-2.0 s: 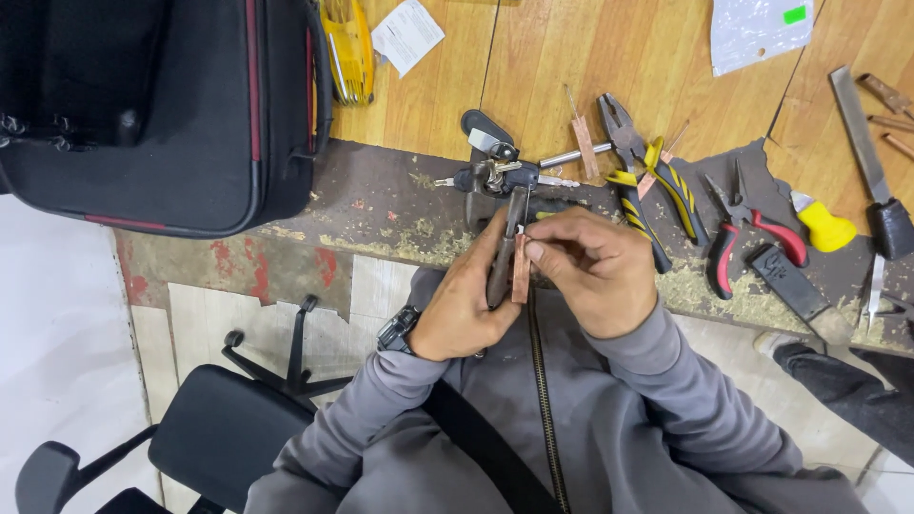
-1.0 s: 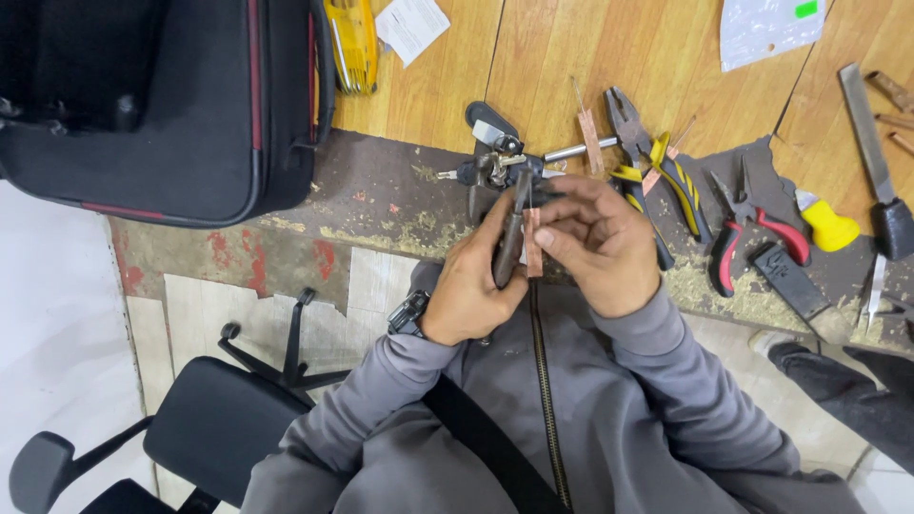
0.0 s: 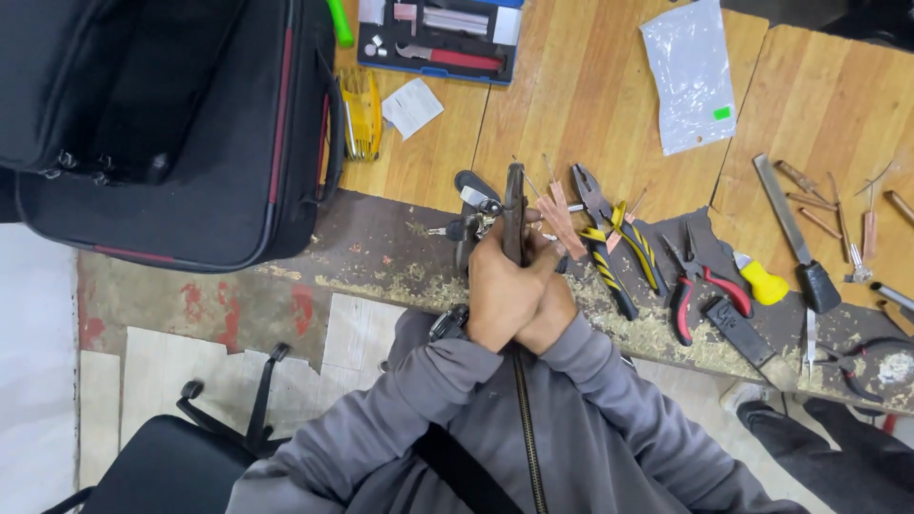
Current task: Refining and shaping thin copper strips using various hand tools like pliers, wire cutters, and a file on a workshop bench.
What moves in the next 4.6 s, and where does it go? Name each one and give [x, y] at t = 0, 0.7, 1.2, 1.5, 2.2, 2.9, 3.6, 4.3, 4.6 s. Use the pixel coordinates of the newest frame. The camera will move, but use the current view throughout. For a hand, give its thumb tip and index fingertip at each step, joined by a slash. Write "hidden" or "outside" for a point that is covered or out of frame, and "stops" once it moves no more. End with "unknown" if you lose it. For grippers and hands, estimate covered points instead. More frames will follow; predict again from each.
gray metal locking pliers: [514, 228] [498, 176] [531, 197] [536, 198] [535, 190] [536, 191] [502, 168] [487, 150] [465, 133]
copper strip with wire tip: [558, 226] [538, 175] [570, 192] [562, 189] [560, 180] [560, 178] [523, 171] [514, 160] [487, 140]
left hand: [554, 251]/[537, 217] [567, 167]/[552, 175] [562, 188]/[559, 218] [570, 194]/[567, 219] [571, 187]/[567, 215] [573, 194]/[562, 219] [578, 182]/[561, 184] [544, 136]/[541, 178] [523, 118]/[506, 146]
right hand: [476, 299]/[504, 244] [474, 270]/[510, 181] [567, 213]/[568, 198] [561, 201]/[561, 201] [563, 188]/[559, 190] [565, 189]/[558, 196] [481, 275]/[547, 187] [507, 216]/[545, 203] [510, 215]/[537, 190]

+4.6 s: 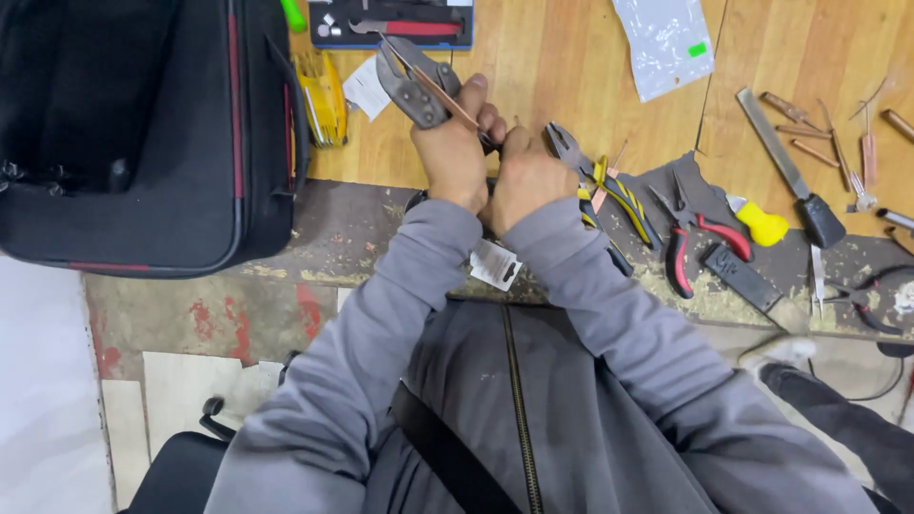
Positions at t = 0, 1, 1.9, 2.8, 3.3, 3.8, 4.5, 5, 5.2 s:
gray metal locking pliers: [426, 100] [417, 90] [501, 121] [399, 194] [405, 208] [415, 218] [441, 237] stops
copper strip with wire tip: [450, 104] [435, 85] [510, 140] [403, 219] [406, 233] [414, 241] [443, 254] [448, 250] [448, 248]
yellow and black combination pliers: [594, 180] [594, 180] [594, 180] [554, 236] [525, 236] [539, 250] [538, 270] [538, 269] [529, 264]
left hand: [484, 76]/[470, 108] [467, 75]/[464, 93] [509, 168]/[506, 94] [390, 244]/[419, 180] [388, 260]/[422, 188] [396, 263]/[429, 187] [454, 252]/[459, 211] [457, 249]/[466, 205] [458, 245]/[467, 204]
right hand: [490, 185]/[514, 155] [504, 153]/[505, 152] [514, 238]/[549, 180] [575, 315]/[560, 280] [557, 321]/[525, 290] [571, 314]/[556, 245] [571, 349]/[538, 334] [579, 367]/[564, 352] [586, 365]/[548, 362]

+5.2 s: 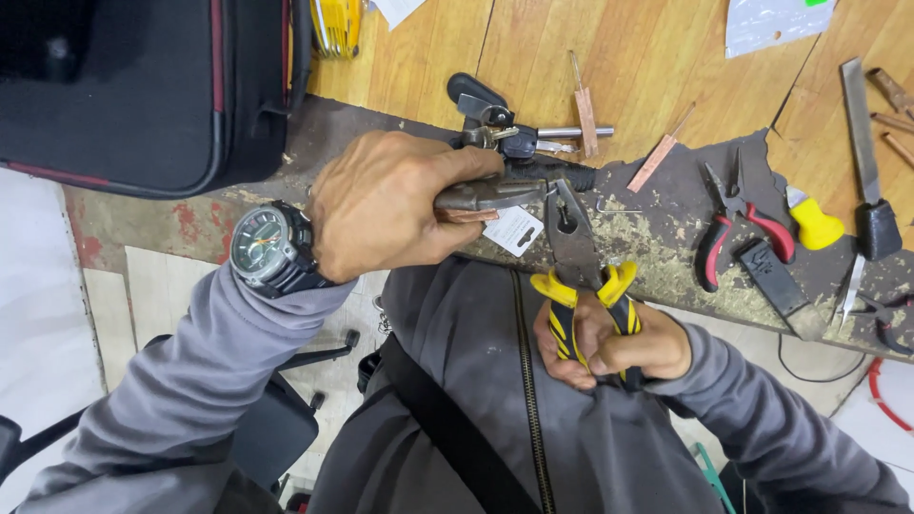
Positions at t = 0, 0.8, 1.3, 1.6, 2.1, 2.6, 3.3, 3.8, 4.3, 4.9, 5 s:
gray metal locking pliers: [468, 197] [435, 167] [449, 185] [451, 194] [457, 209] [477, 233] [458, 179] [469, 164] [506, 177] [500, 187] [501, 187]
copper strip with wire tip: [468, 216] [440, 181] [460, 205] [465, 217] [466, 232] [485, 252] [462, 199] [474, 168] [512, 183] [505, 191] [506, 191]
yellow and black combination pliers: [580, 274] [632, 195] [627, 266] [605, 280] [608, 293] [623, 295] [670, 219] [634, 188] [645, 182] stops
left hand: [481, 215]/[499, 165] [480, 217]/[465, 211] [479, 232]/[510, 205] [480, 241]/[498, 223] [464, 243]/[515, 199] [483, 257]/[529, 207] [485, 229]/[518, 206] [513, 210]/[532, 181] [545, 217]/[565, 188] [537, 227]/[557, 195] [536, 231]/[558, 201]
right hand: [604, 371]/[561, 359] [600, 259]/[629, 205] [608, 363]/[576, 312] [618, 386]/[563, 336] [624, 393]/[624, 375] [626, 366]/[655, 362] [661, 321]/[647, 287] [622, 241]/[650, 218] [625, 235]/[654, 211] [642, 242]/[658, 217] [643, 246]/[654, 222]

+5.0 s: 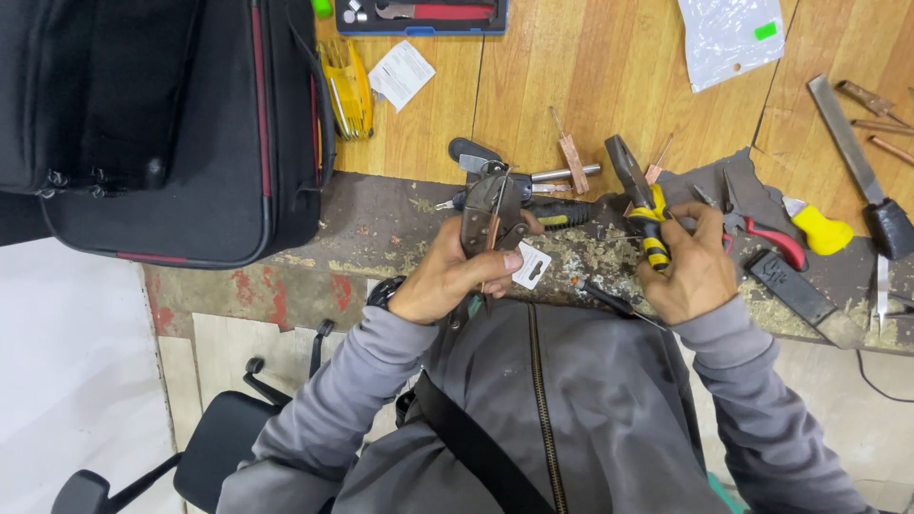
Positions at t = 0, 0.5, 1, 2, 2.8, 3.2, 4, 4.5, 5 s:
gray metal locking pliers: [488, 228] [478, 239] [501, 229] [552, 263] [544, 248] [485, 234] [410, 183] [396, 178] [396, 178]
copper strip with wire tip: [493, 231] [490, 254] [520, 217] hidden [591, 200] [601, 189] [605, 182] [593, 169] [648, 216]
yellow and black combination pliers: [644, 206] [599, 270] [631, 192] [647, 192] stops
copper strip with wire tip: [574, 163] [574, 163] [574, 163] [574, 163] [574, 163] [574, 163] [574, 163] [571, 132] [638, 219]
left hand: [521, 263]/[541, 235] [498, 267]/[526, 222] [519, 223]/[529, 229] [570, 296]/[568, 280] [566, 284]/[554, 292] [462, 297]/[474, 301] [394, 223]/[387, 213] [573, 136]/[549, 133] [634, 188]/[638, 161]
right hand: [648, 266]/[654, 242] [607, 335]/[591, 305] [617, 251]/[651, 208] [564, 294]/[568, 265] [568, 279]/[583, 252] [603, 271]/[598, 251] [601, 196]/[615, 188] [588, 177]/[596, 169] [632, 207]/[629, 197]

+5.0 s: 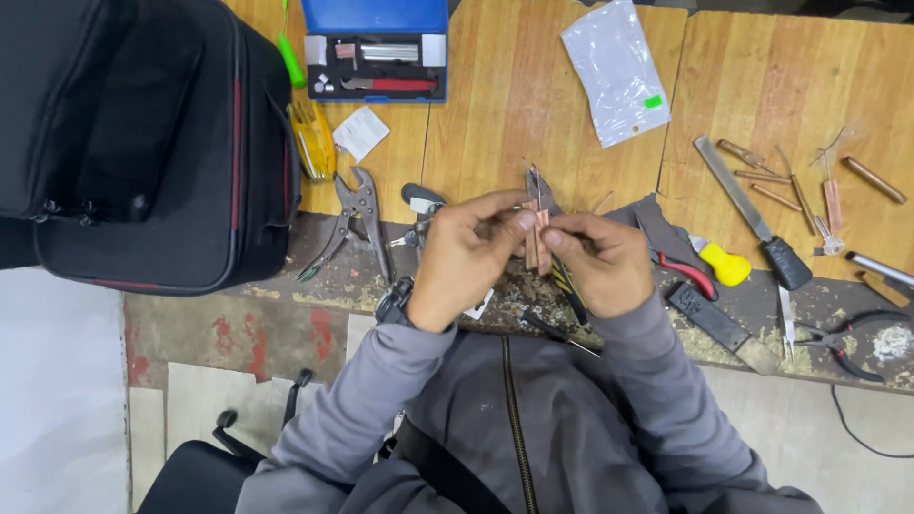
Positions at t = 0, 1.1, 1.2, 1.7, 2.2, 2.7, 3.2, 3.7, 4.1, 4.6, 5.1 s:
copper strip with wire tip: [544, 240] [524, 236] [523, 235] [534, 219] [482, 229] [407, 233] [406, 236] [426, 242] [427, 245] [433, 250] [428, 269]
yellow and black combination pliers: [557, 250] [557, 250] [557, 250] [557, 250] [557, 250] [580, 232] [570, 260] [545, 266] [535, 267] [547, 277] [554, 289]
copper strip with wire tip: [531, 240] [514, 260] [516, 265] [502, 192] [490, 200] stops
left hand: [531, 217]/[535, 195] [516, 241]/[517, 215] [517, 238]/[521, 214] [508, 198]/[498, 193] [477, 209]/[496, 209] [412, 229]/[432, 218] [418, 233]/[443, 217] [429, 258]/[454, 215] [435, 253]/[463, 217] [434, 261]/[462, 218] [437, 269]/[471, 228]
right hand: [538, 235]/[536, 227] [524, 251]/[525, 241] [528, 244]/[528, 234] [538, 220]/[542, 222] [492, 255]/[513, 232] [582, 274]/[604, 264] [573, 326]/[567, 304] [562, 342]/[593, 337] [557, 342]/[588, 341] [577, 340]/[564, 333] [566, 349]/[554, 332]

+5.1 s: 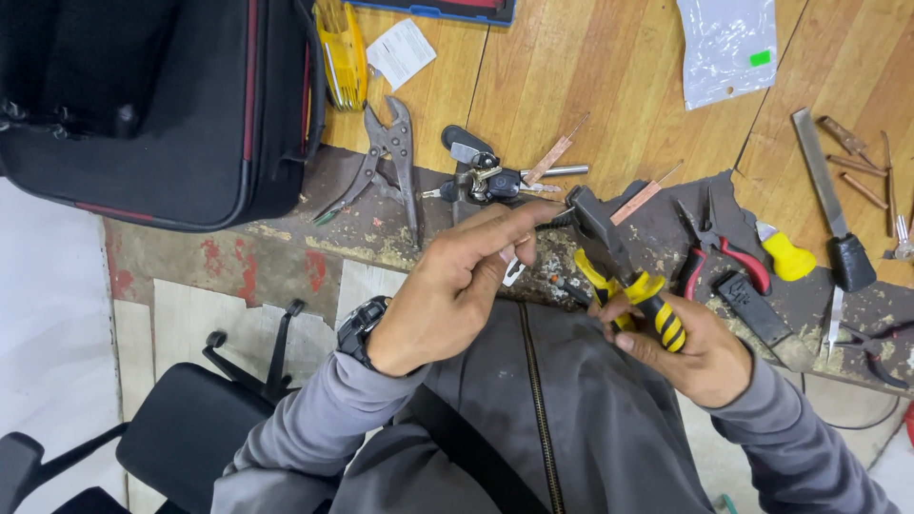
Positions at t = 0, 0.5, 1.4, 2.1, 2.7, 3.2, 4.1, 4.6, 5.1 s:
copper strip with wire tip: [507, 254] hidden hidden [504, 247] [605, 231] [571, 224] [549, 215] [490, 192] [379, 156]
yellow and black combination pliers: [618, 274] [618, 285] [618, 280] [645, 185] [638, 198] [638, 198] [638, 198] [634, 192] [656, 224]
left hand: [504, 248]/[559, 205] [548, 240]/[553, 226] [548, 224]/[541, 245] [504, 210]/[530, 176] [580, 219]/[577, 204] [584, 223]/[597, 209] [553, 212]/[563, 199] [481, 192]/[505, 176] [408, 162]/[403, 151]
right hand: [619, 340]/[605, 318] [620, 344]/[617, 335] [627, 318]/[617, 321] [625, 249]/[658, 208] [634, 245]/[612, 239] [565, 247]/[554, 244] [542, 240]/[538, 240] [614, 235]/[654, 215] [633, 296]/[658, 285]

